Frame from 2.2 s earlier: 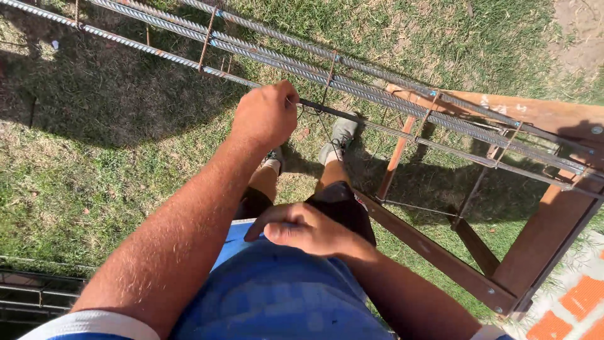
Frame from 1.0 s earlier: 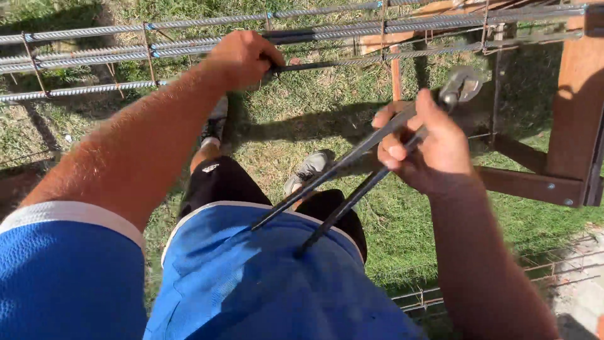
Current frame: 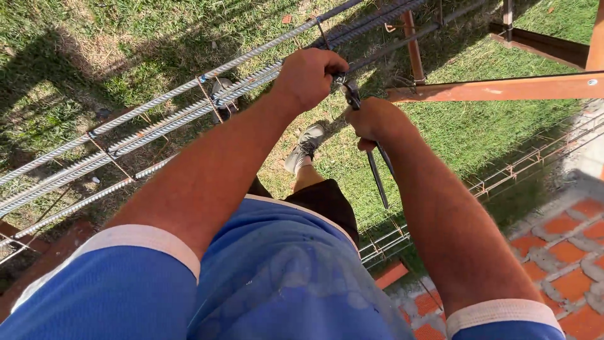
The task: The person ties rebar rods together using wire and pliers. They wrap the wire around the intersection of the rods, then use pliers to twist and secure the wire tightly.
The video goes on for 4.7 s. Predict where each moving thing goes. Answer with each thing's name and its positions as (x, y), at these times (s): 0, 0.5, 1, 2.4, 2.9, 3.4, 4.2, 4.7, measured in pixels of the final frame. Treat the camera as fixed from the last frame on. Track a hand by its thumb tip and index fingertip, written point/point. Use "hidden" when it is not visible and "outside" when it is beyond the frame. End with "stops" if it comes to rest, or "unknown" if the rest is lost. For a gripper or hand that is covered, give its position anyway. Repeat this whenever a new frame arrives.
small coil of tie wire: (400, 93) (400, 86) (401, 92) (405, 87) (409, 87) (412, 86) (403, 95) (395, 105)
left hand: (326, 77)/(345, 67) (328, 76)/(346, 65) (332, 74)/(345, 69) (339, 71)/(348, 66) stops
right hand: (348, 114)/(359, 136) (342, 111)/(360, 129) (343, 111)/(356, 124) (346, 110)/(355, 121) (345, 109)/(359, 121) (347, 104)/(353, 121) (342, 112)/(351, 129) (338, 113)/(355, 124)

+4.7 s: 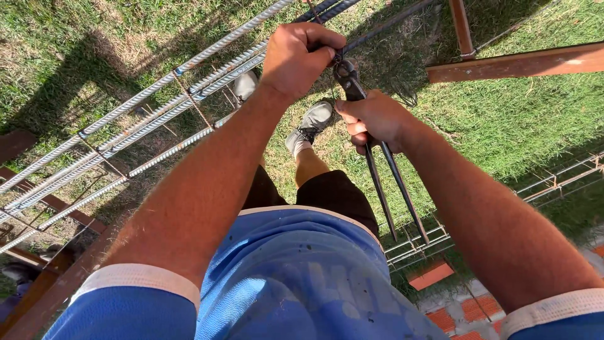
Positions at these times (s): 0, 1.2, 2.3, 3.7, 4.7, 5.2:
long-handled steel pliers: (372, 142) (381, 134) (373, 145) (369, 150) (367, 156) (367, 157)
small coil of tie wire: (404, 90) hidden hidden (261, 118) (381, 113) (446, 111)
left hand: (329, 50)/(342, 42) (416, 199)/(434, 195) (416, 210)/(419, 200) (398, 235)/(422, 218) (392, 224)/(402, 227) (404, 249)/(411, 235)
right hand: (335, 103)/(354, 116) (341, 103)/(354, 118) (342, 129)/(350, 139) (337, 125)/(341, 140) (335, 117)/(344, 147) (335, 119)/(348, 142)

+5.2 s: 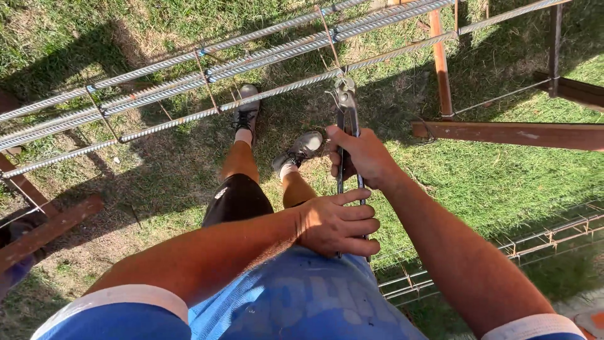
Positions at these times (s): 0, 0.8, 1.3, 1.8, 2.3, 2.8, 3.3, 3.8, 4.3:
long-handled steel pliers: (350, 162) (344, 160) (356, 154) (353, 167) (335, 183) (404, 233) (389, 223) (394, 189) (376, 208)
small coil of tie wire: (422, 131) (265, 134) (306, 75) (277, 132) (252, 181) (316, 220) (290, 192) (255, 154) (232, 211)
left hand: (371, 251)/(379, 241) (358, 280)/(357, 249) (386, 269)/(372, 246) (381, 289)/(377, 254) (363, 273)/(368, 257) outside (324, 8)/(316, 28) (332, 11)/(321, 27) (335, 152)/(347, 99)
right hand: (327, 125)/(334, 150) (324, 132)/(330, 142) (337, 119)/(336, 132) (339, 119)/(330, 142) (309, 163)/(310, 162) (388, 228)/(386, 227) (375, 210)/(371, 221) (379, 187)/(366, 199) (361, 209)/(343, 219)

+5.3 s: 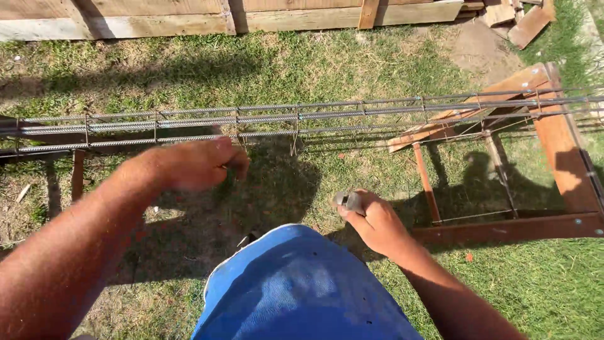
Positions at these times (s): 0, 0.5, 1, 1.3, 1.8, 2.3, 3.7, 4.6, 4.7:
small coil of tie wire: (226, 184) (266, 178) (302, 172) (340, 168) (333, 173) (320, 200) (273, 144) hidden hidden
left hand: (226, 172)/(242, 172) (199, 135)/(214, 132) (305, 163)/(305, 151) (345, 164)/(353, 147) (342, 172)/(347, 159) (329, 191)/(332, 171) (269, 146)/(274, 142) (341, 150)/(343, 144) (337, 151)/(339, 148)

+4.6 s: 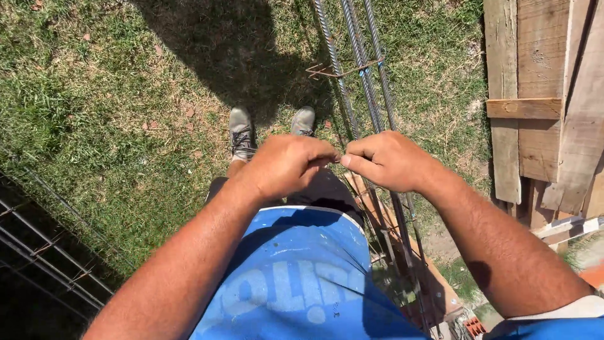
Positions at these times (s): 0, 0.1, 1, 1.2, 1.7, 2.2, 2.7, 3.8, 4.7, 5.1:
small coil of tie wire: hidden hidden (256, 145) (259, 140) (256, 121) (257, 137) (271, 124) (295, 83) (281, 84) (289, 89)
left hand: (321, 163)/(330, 162) (319, 154)/(324, 154) (286, 112)/(294, 103) (288, 109)/(297, 101) (284, 102)/(292, 97) (280, 116)/(287, 111) (313, 100)/(320, 91) (344, 91)/(339, 77) (340, 90)/(335, 81) (334, 91)/(329, 84)
right hand: (344, 158)/(360, 169) (352, 139)/(358, 144) (348, 88)/(346, 83) (347, 83)/(345, 79) (358, 75)/(345, 78) (359, 65)/(348, 72) (344, 60)/(342, 60) (405, 14)/(395, 22) (334, 126)/(335, 128) (334, 120)/(334, 119)

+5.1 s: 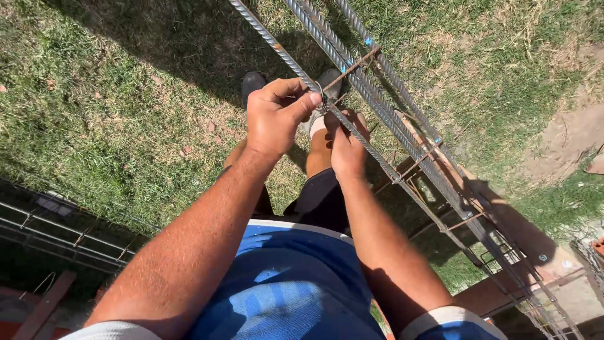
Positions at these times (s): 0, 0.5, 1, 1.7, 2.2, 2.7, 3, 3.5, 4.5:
small coil of tie wire: (259, 122) (273, 125) (289, 129) (264, 125) (247, 123) (247, 122) (248, 123) (248, 123) (251, 128)
right hand: (337, 118)/(338, 116) (347, 101)/(343, 104) (366, 127)/(348, 110) (389, 127)/(393, 123) (369, 112)/(379, 118) (371, 105)/(375, 105) (350, 106)/(366, 108) (352, 98)/(352, 99) (339, 91)/(334, 105)

